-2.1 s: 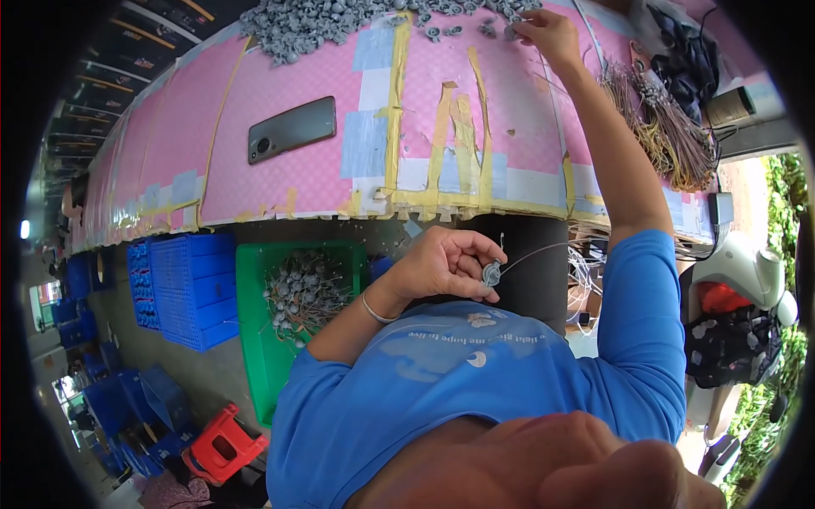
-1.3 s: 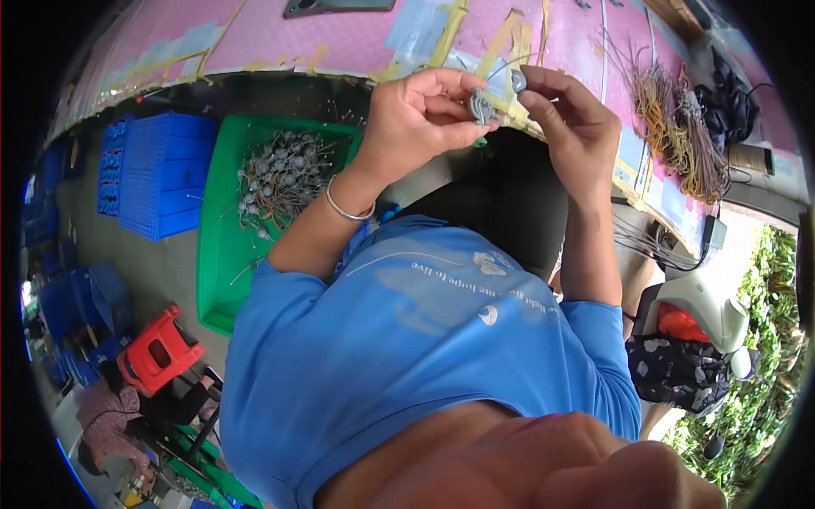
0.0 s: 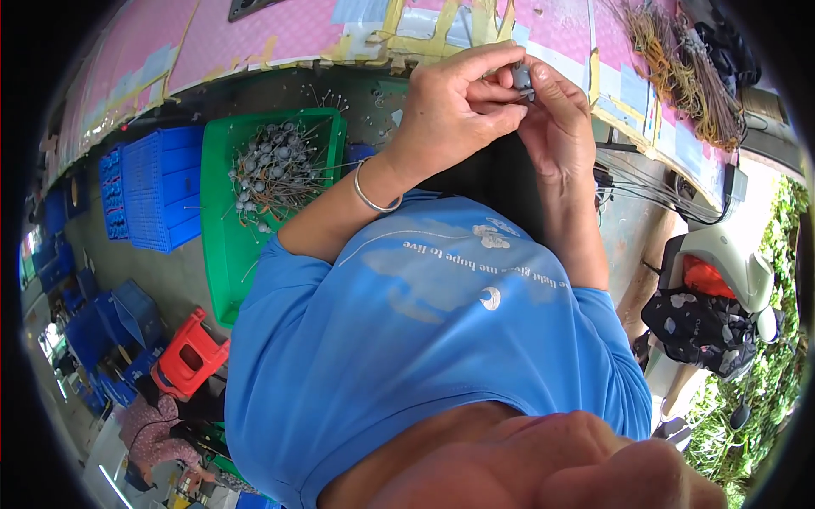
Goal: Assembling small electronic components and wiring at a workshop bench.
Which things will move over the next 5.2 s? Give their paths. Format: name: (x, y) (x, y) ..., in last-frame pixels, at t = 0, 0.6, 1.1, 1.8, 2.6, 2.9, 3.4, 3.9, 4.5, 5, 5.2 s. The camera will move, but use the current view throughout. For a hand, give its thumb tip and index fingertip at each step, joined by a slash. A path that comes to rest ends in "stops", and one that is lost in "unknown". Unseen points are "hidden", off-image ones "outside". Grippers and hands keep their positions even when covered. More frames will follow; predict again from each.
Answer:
grey plastic half-shell: (520, 79) (493, 92) (457, 115) hidden hidden hidden hidden hidden hidden hidden hidden
grey plastic dome cap: (525, 78) (497, 90) (461, 111) hidden hidden hidden hidden hidden hidden hidden hidden
thin wire with yellow band: (526, 93) (512, 84) (478, 107) hidden hidden hidden hidden hidden hidden hidden hidden
grey plastic half-shell: hidden hidden hidden hidden hidden outside (495, 75) (483, 61) (495, 75) (530, 133) (518, 127)
thin wire with yellow band: hidden hidden hidden hidden hidden hidden (545, 68) (504, 100) (512, 122) (536, 178) (537, 158)
left hand: (516, 114)/(521, 63) (492, 109)/(491, 79) (449, 137)/(447, 106) (268, 58)/(259, 42) outside outside (506, 89)/(510, 65) (475, 57)/(488, 42) (482, 63)/(500, 56) (524, 121)/(539, 113) (517, 107)/(532, 106)
right hand: (541, 69)/(511, 62) (531, 86)/(524, 74) (499, 107)/(488, 91) (564, 77)/(559, 64) (643, 72)/(645, 67) (644, 81)/(649, 79) (542, 67)/(546, 64) (509, 105)/(514, 97) (512, 136)/(518, 129) (556, 99)/(535, 96) (558, 91)/(539, 88)

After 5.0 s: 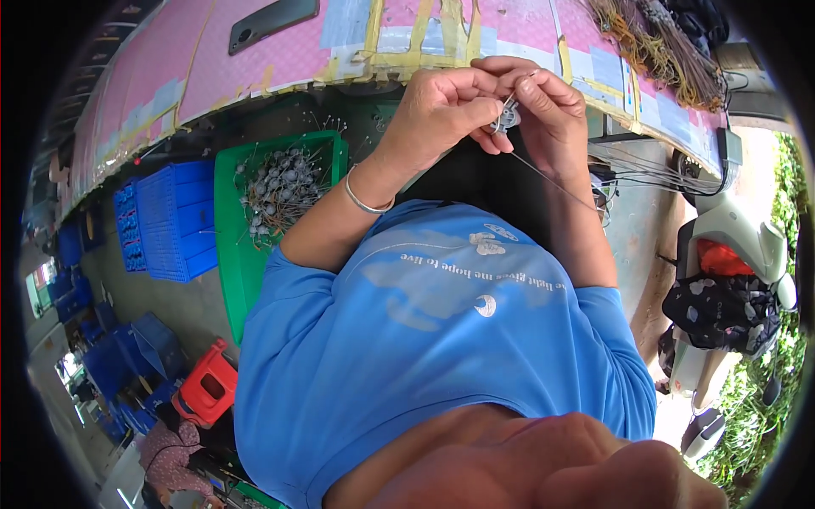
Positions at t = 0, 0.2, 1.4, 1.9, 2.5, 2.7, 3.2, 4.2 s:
grey plastic half-shell: (507, 117) (495, 114) (481, 48) (480, 43) (460, 57) (467, 71) (491, 68) (475, 105)
thin wire with yellow band: (520, 158) (518, 139) (503, 67) (506, 68) (463, 35) (469, 54) (490, 38) (484, 133)
grey plastic dome cap: hidden hidden outside outside (476, 54) (479, 69) (499, 68) (478, 103)
left hand: (499, 107)/(513, 98) (490, 94)/(505, 93) (484, 62)/(486, 37) (483, 58)/(484, 33) (466, 74)/(458, 38) (473, 87)/(469, 54) (488, 85)/(500, 49) (470, 118)/(464, 89)
right hand: (523, 81)/(504, 81) (526, 74)/(507, 74) outside outside (487, 65)/(482, 44) (493, 78)/(487, 62) (518, 62)/(504, 40) (494, 120)/(488, 92)

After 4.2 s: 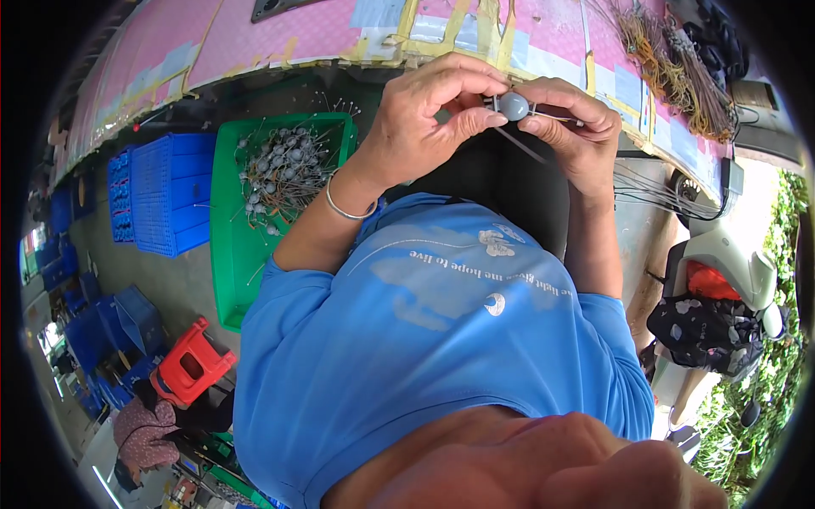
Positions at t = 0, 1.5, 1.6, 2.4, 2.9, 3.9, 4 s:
grey plastic half-shell: hidden hidden hidden outside (500, 44) (508, 65) (509, 67)
thin wire with yellow band: hidden hidden hidden (591, 38) (564, 66) (510, 137) (492, 124)
left hand: (505, 119)/(504, 90) outside outside outside (513, 52)/(503, 31) (498, 51)/(511, 48) (499, 52)/(513, 51)
right hand: (525, 124)/(524, 96) (648, 70)/(647, 63) (654, 73)/(650, 67) (606, 63)/(598, 51) (556, 68)/(554, 73) (522, 108)/(527, 103) (526, 105)/(529, 99)

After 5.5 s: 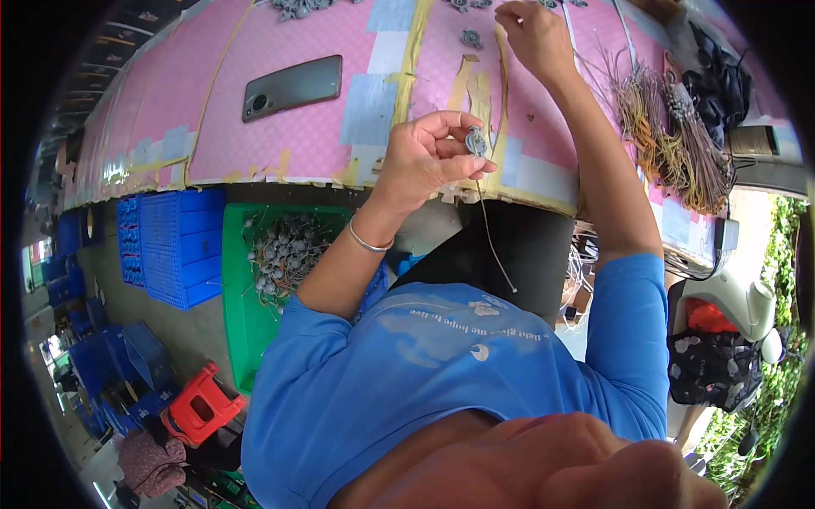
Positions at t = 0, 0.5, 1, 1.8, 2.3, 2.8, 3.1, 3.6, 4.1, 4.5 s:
grey plastic half-shell: (476, 141) (483, 146) (483, 145) (491, 195) (513, 187) (523, 181) (511, 195) (491, 241) (477, 245) hidden
thin wire with yellow band: (483, 204) (454, 199) (450, 206) (443, 258) (477, 244) (517, 242) (477, 252) (435, 286) (439, 289) hidden
grey plastic dome cap: hidden (510, 14) (533, 40) (504, 196) (521, 187) (527, 179) (515, 194) (495, 240) (480, 243) hidden
left hand: (478, 159)/(479, 126) (483, 168)/(486, 130) (484, 166)/(486, 130) (492, 212)/(494, 177) (501, 205)/(518, 171) (527, 213)/(529, 168) (502, 212)/(506, 186) (483, 256)/(486, 233) (467, 258)/(472, 237) (272, 256)/(268, 242)
right hand: (501, 22)/(501, 14) (500, 18)/(496, 6) (528, 42)/(535, 38) (513, 209)/(510, 189) (542, 194)/(529, 172) (542, 179)/(521, 161) (530, 206)/(529, 174) (506, 249)/(506, 226) (515, 237)/(499, 220) (557, 188)/(552, 171)

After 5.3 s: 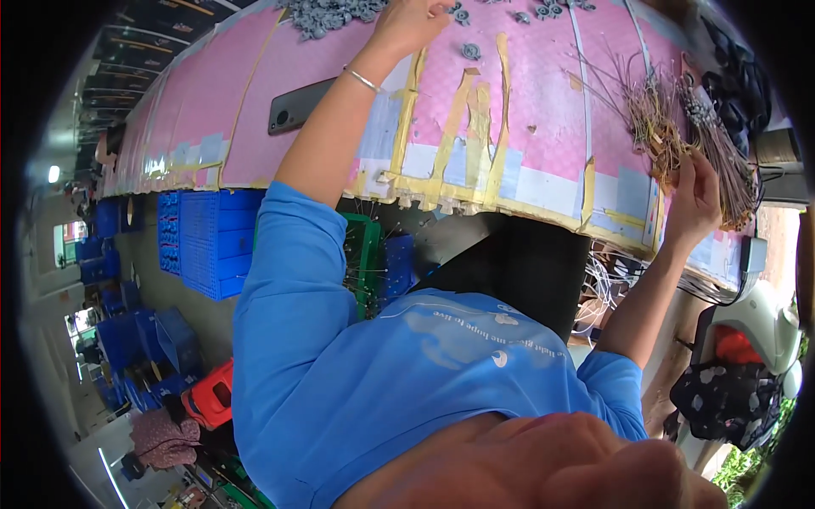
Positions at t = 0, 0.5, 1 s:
grey plastic half-shell: (470, 52) (467, 76) (488, 186)
thin wire with yellow band: hidden (647, 149) (517, 199)
left hand: (444, 14)/(446, 1) (474, 85)/(474, 69) (484, 197)/(494, 167)
right hand: (685, 156)/(690, 148) (651, 179)/(652, 162) (515, 208)/(513, 202)

